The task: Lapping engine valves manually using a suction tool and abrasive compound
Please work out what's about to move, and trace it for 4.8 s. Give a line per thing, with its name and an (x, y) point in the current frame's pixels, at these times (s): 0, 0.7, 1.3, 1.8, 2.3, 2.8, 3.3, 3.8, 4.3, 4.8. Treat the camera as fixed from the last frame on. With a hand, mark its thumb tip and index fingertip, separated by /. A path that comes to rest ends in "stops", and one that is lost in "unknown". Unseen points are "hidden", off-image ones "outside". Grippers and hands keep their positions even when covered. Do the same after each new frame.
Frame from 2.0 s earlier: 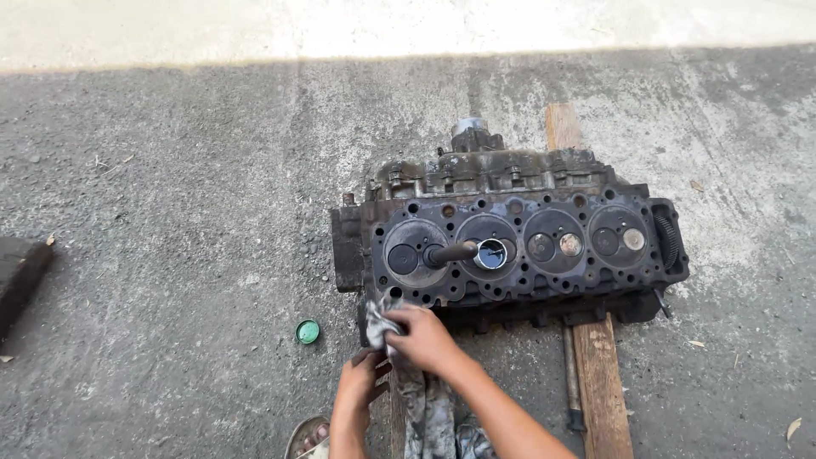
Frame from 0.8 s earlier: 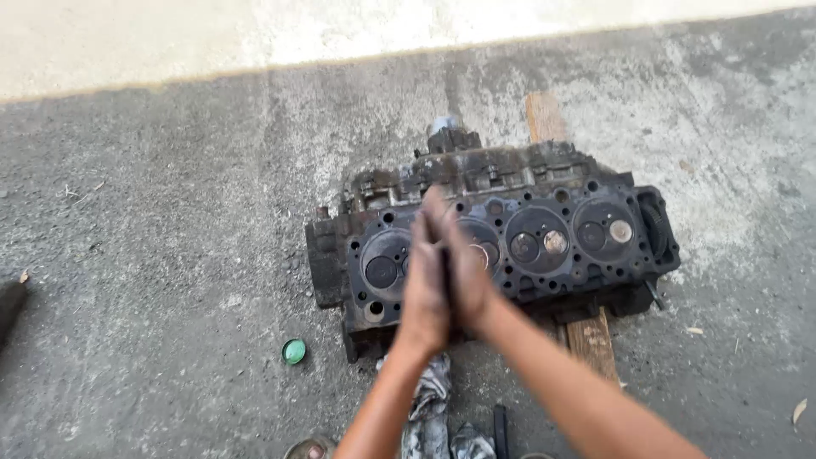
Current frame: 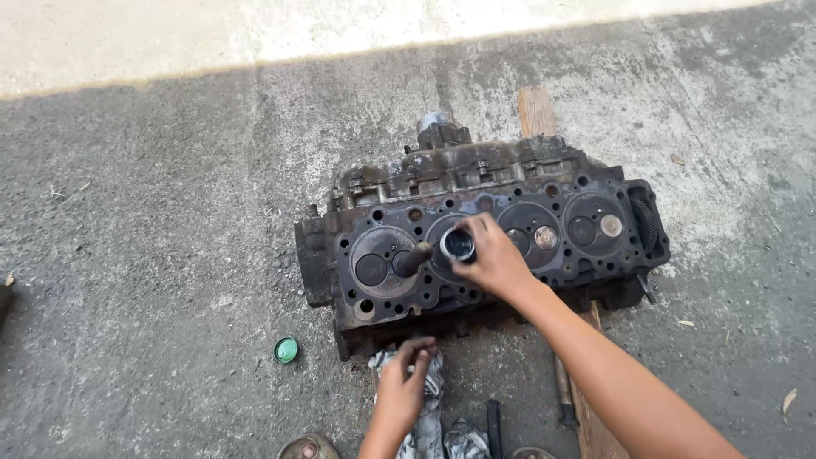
stained grey-white rag: (426, 405) (419, 379) (447, 363) (436, 365) (450, 390) (437, 360) (427, 327) (447, 340) stops
suction valve lapping stick: (413, 258) (413, 258) (413, 258) (413, 258) (413, 258) (413, 258) (413, 258) (413, 258) (431, 240) (417, 247)
small open tin of grinding compound: (458, 244) (461, 200) stops
left hand: (426, 356)/(431, 344) (405, 361)/(405, 374) (429, 360)/(425, 343) (434, 366)/(425, 353) (419, 435)/(415, 431) (425, 393)/(427, 364) (415, 359)/(413, 354) (386, 321)/(369, 307) (366, 209)/(359, 168) (401, 220)/(397, 193)
right hand: (459, 263)/(460, 224) (435, 388)/(429, 332) (444, 275)/(435, 248) (426, 299)/(422, 271) (480, 348)/(475, 327) (457, 343)/(442, 327) (441, 291)/(449, 285) (437, 218)/(419, 201) (425, 194)/(414, 158) (423, 191)/(413, 154)

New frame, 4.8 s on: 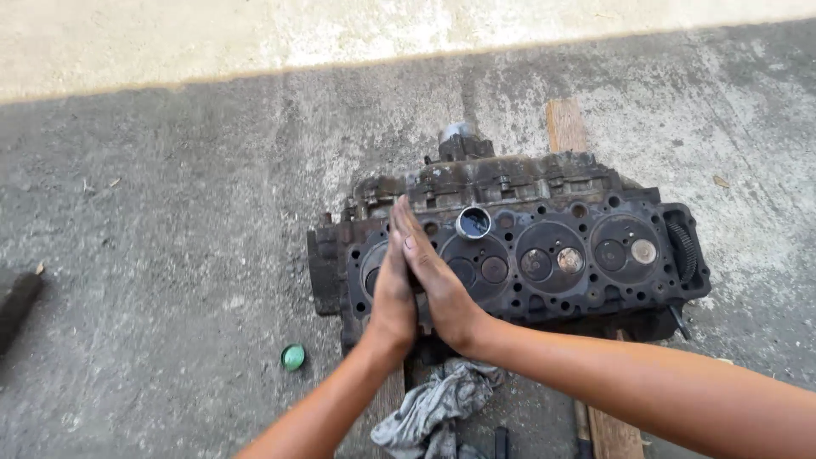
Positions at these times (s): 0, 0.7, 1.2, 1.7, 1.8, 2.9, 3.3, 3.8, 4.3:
suction valve lapping stick: (413, 270) (397, 264) (426, 254) (395, 256) (407, 269) (423, 253) (423, 263) (411, 266) (419, 261)
left hand: (398, 240)/(397, 210) (376, 220)/(369, 184) (428, 256)/(412, 218) (370, 217)/(362, 183) (389, 226)/(384, 191) (414, 234)/(405, 202) (409, 215)/(402, 189) (397, 226)/(392, 192) (405, 217)/(403, 186)
right hand: (423, 210)/(414, 170) (402, 264)/(390, 217) (427, 205)/(421, 169) (400, 261)/(396, 215) (406, 233)/(396, 196) (416, 203)/(407, 173) (409, 221)/(400, 185) (403, 224)/(390, 191) (409, 237)/(400, 201)

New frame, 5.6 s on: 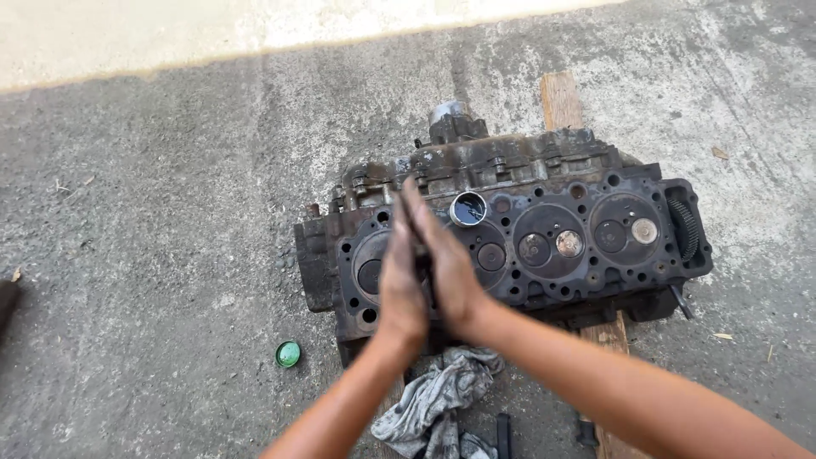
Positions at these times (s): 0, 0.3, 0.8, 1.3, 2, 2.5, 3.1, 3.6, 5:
stained grey-white rag: (436, 399) (436, 399) (436, 399) (436, 399) (436, 399) (436, 399) (436, 399) (460, 423) (376, 325)
suction valve lapping stick: (422, 259) (431, 253) (401, 262) (432, 260) (429, 258) (424, 267) (427, 278) (435, 272) (431, 268)
left hand: (405, 221)/(405, 187) (420, 233)/(411, 196) (376, 215)/(371, 181) (421, 234)/(415, 203) (419, 265)/(407, 218) (363, 322)/(355, 277) (358, 322)/(377, 294) (443, 417)/(446, 427) (439, 350)/(432, 316)
right hand: (413, 224)/(402, 188) (427, 202)/(407, 171) (422, 198)/(410, 169) (414, 224)/(403, 189) (455, 185)/(412, 162) (401, 281)/(401, 261) (413, 295)/(412, 266) (424, 287)/(421, 262) (415, 283)/(413, 259)

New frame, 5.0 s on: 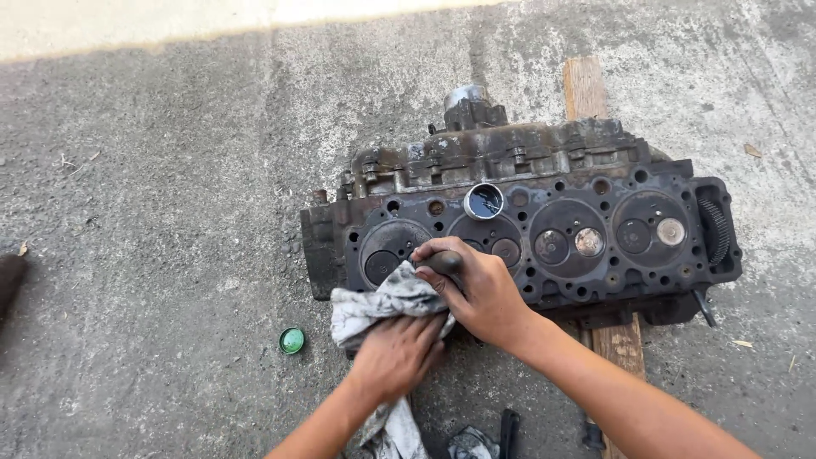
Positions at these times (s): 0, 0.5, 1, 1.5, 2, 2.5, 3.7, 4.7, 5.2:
stained grey-white rag: (383, 319) (381, 320) (388, 315) (405, 327) (391, 308) (390, 306) (381, 312) (390, 398) (390, 398)
left hand: (445, 344)/(439, 309) (387, 280)/(377, 255) (452, 357)/(441, 338) (462, 338)/(451, 320) (411, 255)/(422, 248) (389, 256)/(381, 254) (371, 268)/(370, 252) unknown
right hand: (424, 277)/(423, 253) (420, 267)/(419, 250) (420, 284)/(419, 256) (416, 283)/(417, 256) (409, 282)/(410, 261) (414, 273)/(415, 253) (408, 270)/(410, 251) (409, 263)/(410, 248) (409, 262)/(409, 247)

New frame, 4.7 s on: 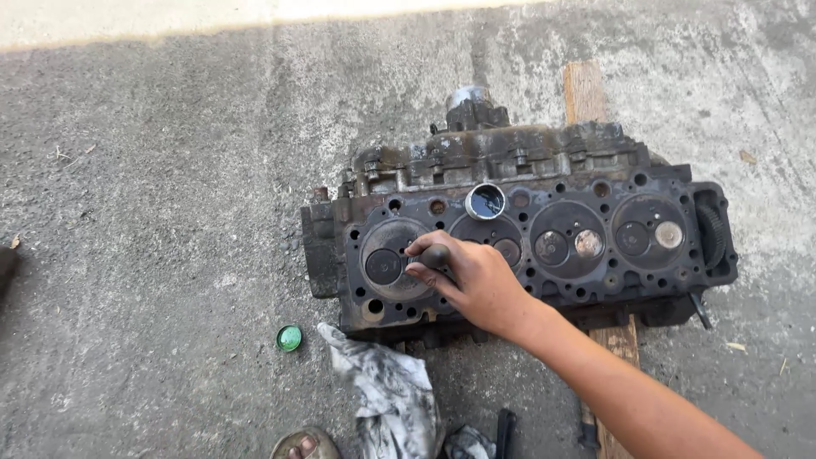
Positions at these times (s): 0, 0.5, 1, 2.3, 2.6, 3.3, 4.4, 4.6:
stained grey-white rag: (389, 395) (389, 395) (389, 395) (389, 395) (389, 395) (389, 395) (421, 390) (420, 396)
suction valve lapping stick: (432, 256) (430, 259) (436, 268) (449, 256) (445, 254) (435, 249) (430, 269) (430, 269)
right hand: (411, 267)/(412, 252) (411, 266)/(411, 251) (412, 285)/(402, 242) (441, 220)/(427, 175) (446, 185)/(433, 154) (456, 187)/(438, 151) (444, 348)/(447, 301) (447, 349)/(465, 301)

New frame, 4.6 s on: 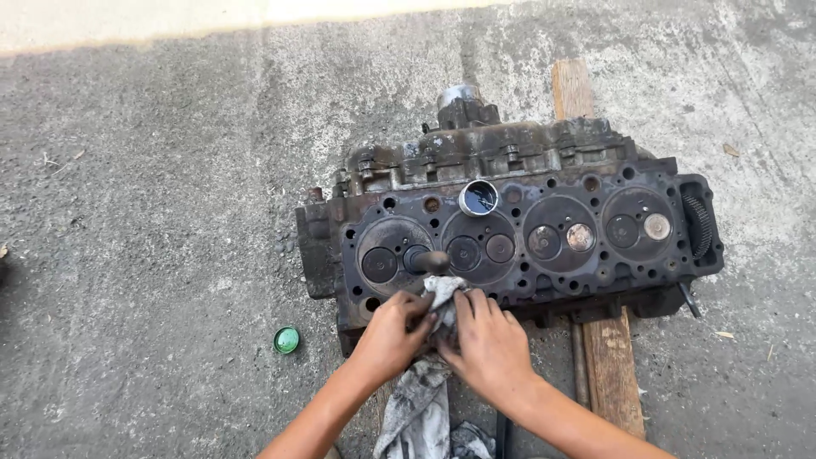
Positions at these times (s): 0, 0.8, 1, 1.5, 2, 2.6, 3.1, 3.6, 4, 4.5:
stained grey-white rag: (421, 382) (421, 387) (439, 396) stops
suction valve lapping stick: (428, 260) (428, 260) (428, 260) (443, 249) (423, 260) (447, 247) (406, 243) (445, 233) (451, 236) (412, 238)
left hand: (426, 319)/(427, 305) (389, 340)/(390, 330) (387, 268)/(387, 250) (424, 234)/(406, 185) (408, 209)/(401, 170) (437, 239)/(421, 193) (392, 194)/(396, 160) (435, 223)/(422, 183) (451, 227)/(425, 184) (392, 201)/(391, 160)
right hand: (445, 338)/(462, 290) (467, 345)/(479, 334) (447, 280)/(447, 282) (439, 222)/(423, 176) (428, 231)/(412, 191) (422, 216)/(413, 177) (423, 229)/(401, 194) (440, 182)/(425, 158) (437, 193)/(420, 164) (426, 229)/(412, 193)

